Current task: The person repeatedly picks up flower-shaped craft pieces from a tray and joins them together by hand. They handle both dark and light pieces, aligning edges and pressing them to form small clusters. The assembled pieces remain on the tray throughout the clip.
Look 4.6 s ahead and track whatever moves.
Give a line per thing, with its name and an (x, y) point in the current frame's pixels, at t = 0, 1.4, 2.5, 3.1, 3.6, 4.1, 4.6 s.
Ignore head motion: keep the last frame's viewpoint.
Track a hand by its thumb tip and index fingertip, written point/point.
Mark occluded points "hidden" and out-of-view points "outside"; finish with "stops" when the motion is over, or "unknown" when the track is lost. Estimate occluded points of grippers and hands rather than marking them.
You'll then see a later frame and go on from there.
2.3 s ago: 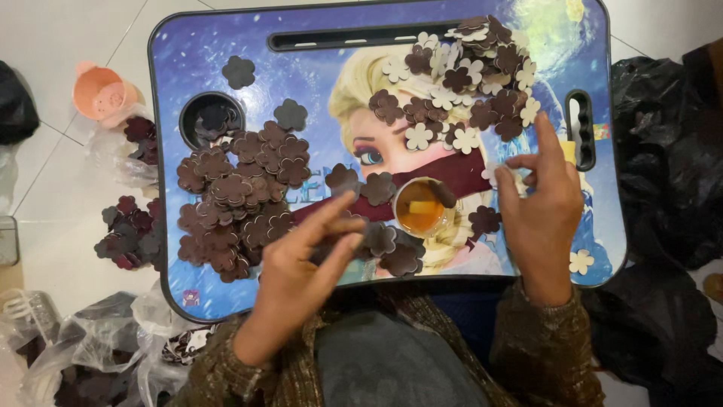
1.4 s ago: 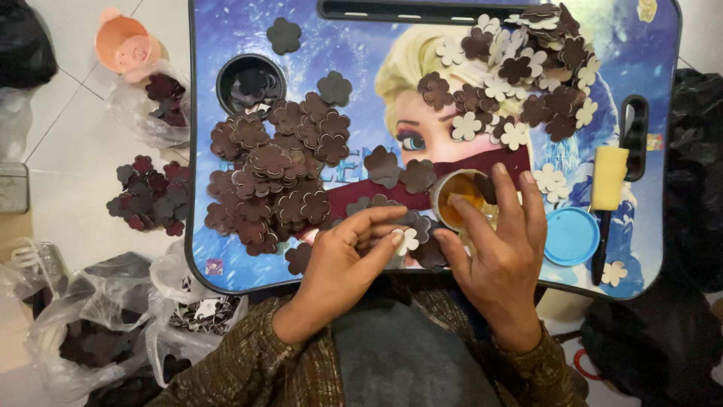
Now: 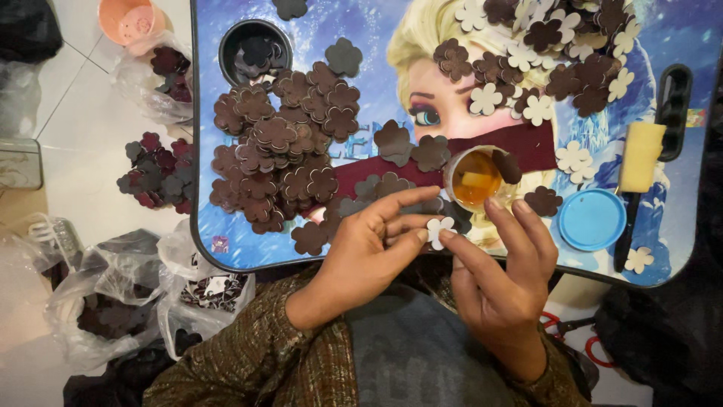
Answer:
brown flower cutout with white back: (439, 232) (426, 284) (431, 266) (429, 263) (409, 262) (421, 263) (397, 254)
left hand: (424, 234)/(436, 192) (411, 275)/(425, 256) (304, 225)/(296, 208) (316, 227)/(312, 200) (342, 239)/(335, 217) (362, 237)/(360, 226) (352, 240)/(350, 230)
right hand: (465, 250)/(449, 233) (439, 288)/(456, 254) (443, 273)/(451, 232) (442, 271)/(448, 230) (425, 269)/(432, 230) (442, 264)/(459, 210) (408, 247)/(415, 192)

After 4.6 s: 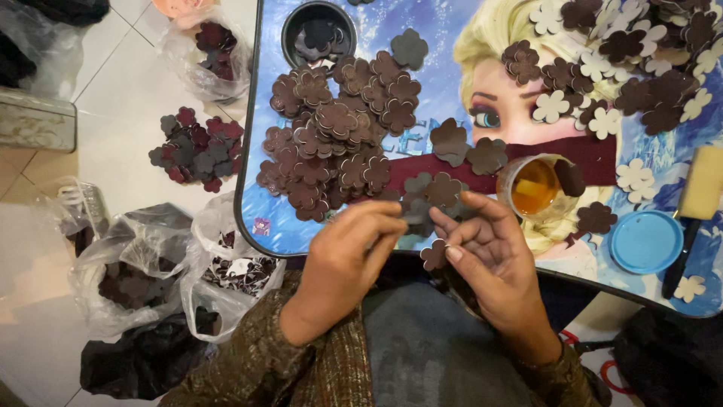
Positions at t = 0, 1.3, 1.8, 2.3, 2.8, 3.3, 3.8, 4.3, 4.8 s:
left hand: (395, 237)/(395, 227) (416, 236)/(435, 209) (438, 273)/(432, 200) (439, 270)/(430, 201) (430, 256)/(425, 199) stops
right hand: (450, 251)/(463, 195) (464, 257)/(497, 200) (462, 254)/(495, 199) (459, 254)/(493, 200) (491, 253)/(530, 202) (458, 256)/(485, 199) stops

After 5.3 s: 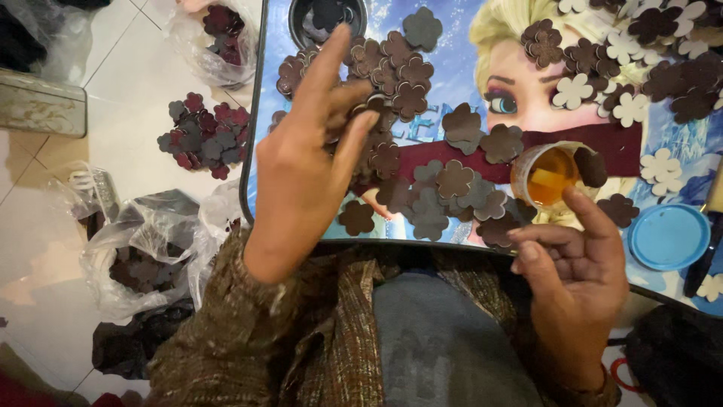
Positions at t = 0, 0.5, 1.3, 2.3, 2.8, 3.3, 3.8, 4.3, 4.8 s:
brown flower cutout with white back: (630, 109) (630, 109) (684, 113) (486, 241) (480, 238) (479, 246) (472, 240) (469, 241) (474, 237)
left hand: (377, 114)/(337, 36) (432, 196)/(439, 169) (463, 241)/(471, 214) (467, 240)/(478, 192) (462, 240)/(467, 187) (460, 240)/(468, 190) (453, 239)/(471, 217) (451, 238)/(466, 224) (457, 234)/(467, 206)
right hand: (528, 245)/(572, 194) (599, 210)/(624, 190) (681, 136)/outside (502, 258)/(493, 241) (528, 249)/(514, 231) (513, 251)/(545, 233) (528, 214)/(560, 186) (531, 218)/(561, 194) (509, 257)/(530, 242)

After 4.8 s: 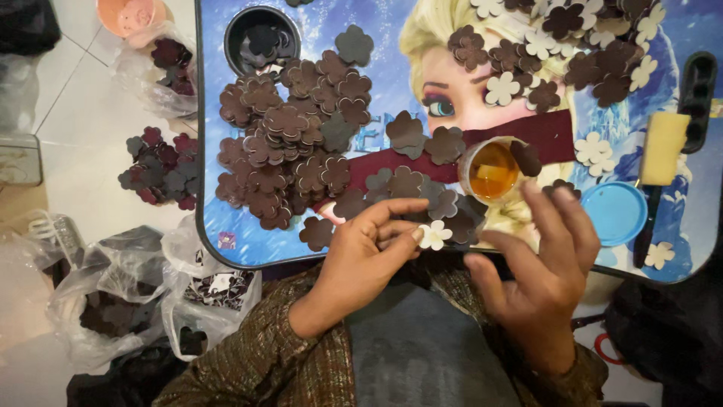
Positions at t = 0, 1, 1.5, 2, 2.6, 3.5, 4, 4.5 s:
brown flower cutout with white back: (435, 235) (439, 239) (439, 244) (444, 273) (463, 265) (445, 262) (463, 256) (460, 259)
dark flower cutout: hidden hidden hidden hidden (388, 229) (390, 233) (406, 236) (408, 238)
left hand: (418, 235)/(425, 206) (420, 236)/(430, 203) (421, 238)/(426, 198) (427, 260)/(435, 232) (383, 222)/(375, 210) (394, 264)/(394, 240) (377, 224)/(403, 207) (385, 229)/(393, 192)
right hand: (466, 251)/(485, 234) (462, 261)/(440, 240) (467, 273)/(452, 249) (458, 273)/(500, 235) (478, 276)/(519, 224) (462, 273)/(491, 225) (485, 265)/(520, 216) (481, 264)/(515, 215)

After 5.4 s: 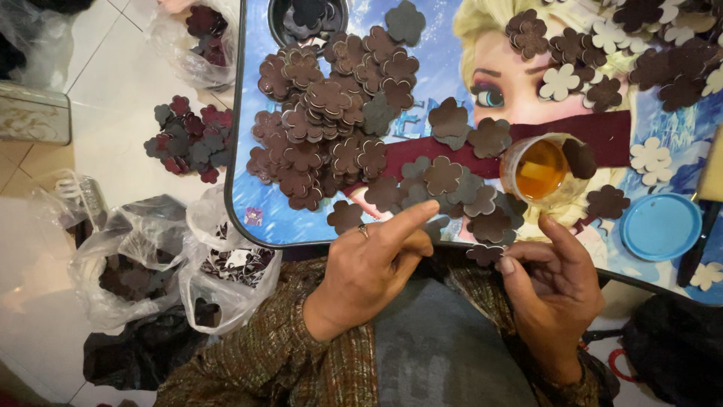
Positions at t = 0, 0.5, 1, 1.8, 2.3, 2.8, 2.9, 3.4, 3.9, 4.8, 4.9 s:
dark flower cutout: (435, 230) (441, 231) (439, 234) (447, 235) (453, 220) (447, 222) stops
left hand: (420, 249)/(424, 203) (423, 238)/(395, 189) (421, 239)/(422, 215) (433, 243)/(394, 161) (443, 215)/(459, 174) (438, 212)/(445, 178) (431, 231)/(446, 211) (440, 259)/(433, 233) (449, 256)/(435, 241) (411, 217)/(406, 210) (410, 216)/(406, 198)
right hand: (507, 262)/(549, 216) (507, 258)/(548, 215) (507, 258)/(548, 214) (508, 257)/(548, 213) (520, 261)/(564, 216) (518, 259)/(561, 217) (515, 260)/(560, 216) (514, 260)/(559, 215) (511, 262)/(554, 218) (506, 264)/(554, 218) (494, 270)/(535, 227)

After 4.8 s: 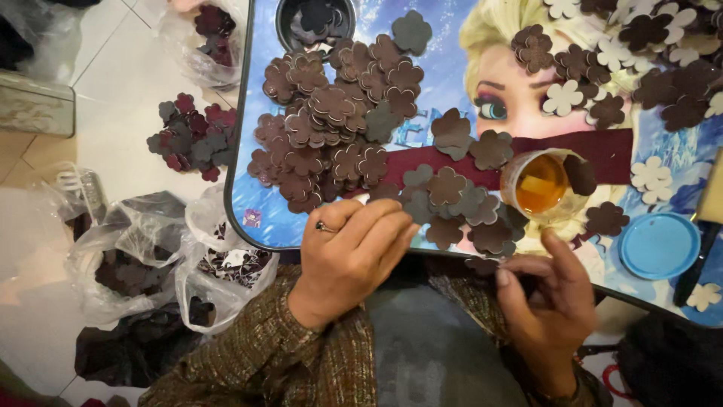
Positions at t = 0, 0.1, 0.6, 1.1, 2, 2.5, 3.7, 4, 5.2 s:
brown flower cutout with white back: (482, 266) (469, 270) (433, 249) (446, 250) (495, 248) (453, 277) (450, 267) stops
dark gray flower cutout: hidden hidden (402, 226) (408, 245) (433, 246) (447, 275) hidden hidden hidden
left hand: (410, 225)/(405, 218) (409, 224)/(406, 206) (415, 224)/(416, 205) (399, 219)/(401, 196) (422, 229)/(425, 181) (437, 262)/(438, 196) (435, 267)/(417, 179) (437, 268)/(419, 179) (443, 276)/(428, 190)
right hand: (503, 275)/(553, 232) (491, 281)/(534, 241) (450, 245)/(473, 190) (468, 254)/(516, 189) (519, 254)/(569, 205) (479, 280)/(505, 212) (496, 271)/(532, 209) (468, 280)/(498, 212) (470, 278)/(503, 209)

